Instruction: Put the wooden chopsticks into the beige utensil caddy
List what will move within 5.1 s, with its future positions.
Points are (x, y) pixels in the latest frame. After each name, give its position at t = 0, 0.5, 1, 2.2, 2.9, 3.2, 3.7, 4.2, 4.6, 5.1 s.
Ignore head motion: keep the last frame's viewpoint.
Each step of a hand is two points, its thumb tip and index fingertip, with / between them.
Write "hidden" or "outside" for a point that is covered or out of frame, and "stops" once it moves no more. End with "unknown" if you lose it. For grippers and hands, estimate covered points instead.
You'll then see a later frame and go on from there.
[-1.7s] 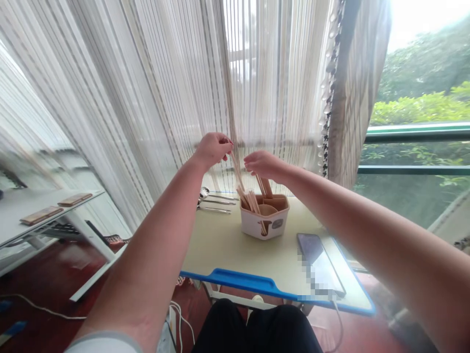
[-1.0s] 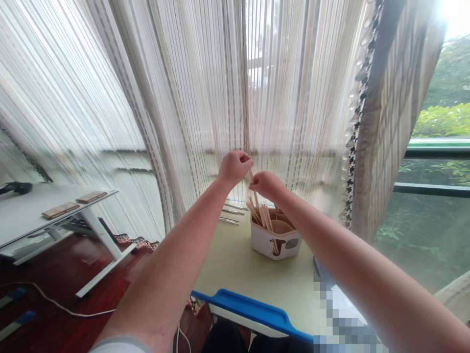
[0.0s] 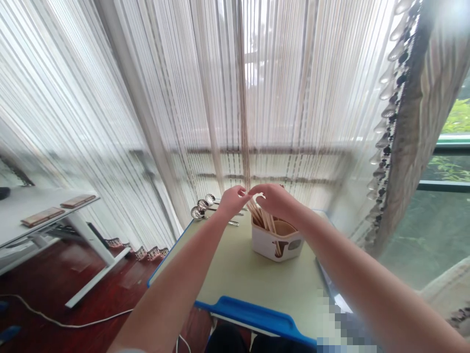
steel slotted ladle: (209, 217) (209, 217) (209, 217) (196, 223) (199, 242) (197, 245) (205, 247) stops
steel slotted ladle: (213, 209) (213, 209) (213, 209) (213, 209) (213, 209) (213, 209) (213, 209) (215, 210) (212, 217) (209, 220)
left hand: (251, 195)/(247, 193) (238, 212)/(229, 197) (191, 224)/(183, 218) (180, 219)/(179, 214) (185, 238)/(182, 231) (184, 237)/(176, 231) (197, 216)/(196, 208) (207, 224)/(210, 217) (204, 222)/(207, 215) (197, 223)/(201, 217)
right hand: (259, 197)/(247, 195) (254, 226)/(243, 213) (213, 226)/(210, 219) (200, 227)/(197, 219) (200, 244)/(199, 244) (200, 247)/(199, 248) (222, 218)/(218, 213) (217, 212)/(220, 207) (217, 218)/(218, 215) (217, 221)/(217, 221)

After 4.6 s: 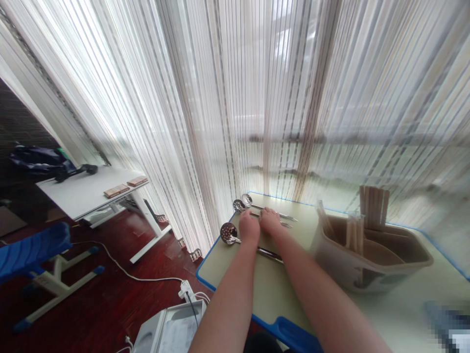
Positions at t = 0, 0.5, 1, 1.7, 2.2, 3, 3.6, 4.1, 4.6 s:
steel slotted ladle: (258, 214) (256, 217) (259, 224) (290, 269) outside outside outside (465, 254) outside
left hand: (249, 218)/(252, 211) (245, 220)/(249, 214) (246, 239)/(247, 235) (301, 266)/(303, 268) unknown
right hand: (262, 215)/(261, 212) (263, 220)/(261, 219) (271, 229)/(265, 227) (308, 309)/(297, 295) (447, 335)/(413, 305) outside/(454, 255) outside outside/(459, 287) outside

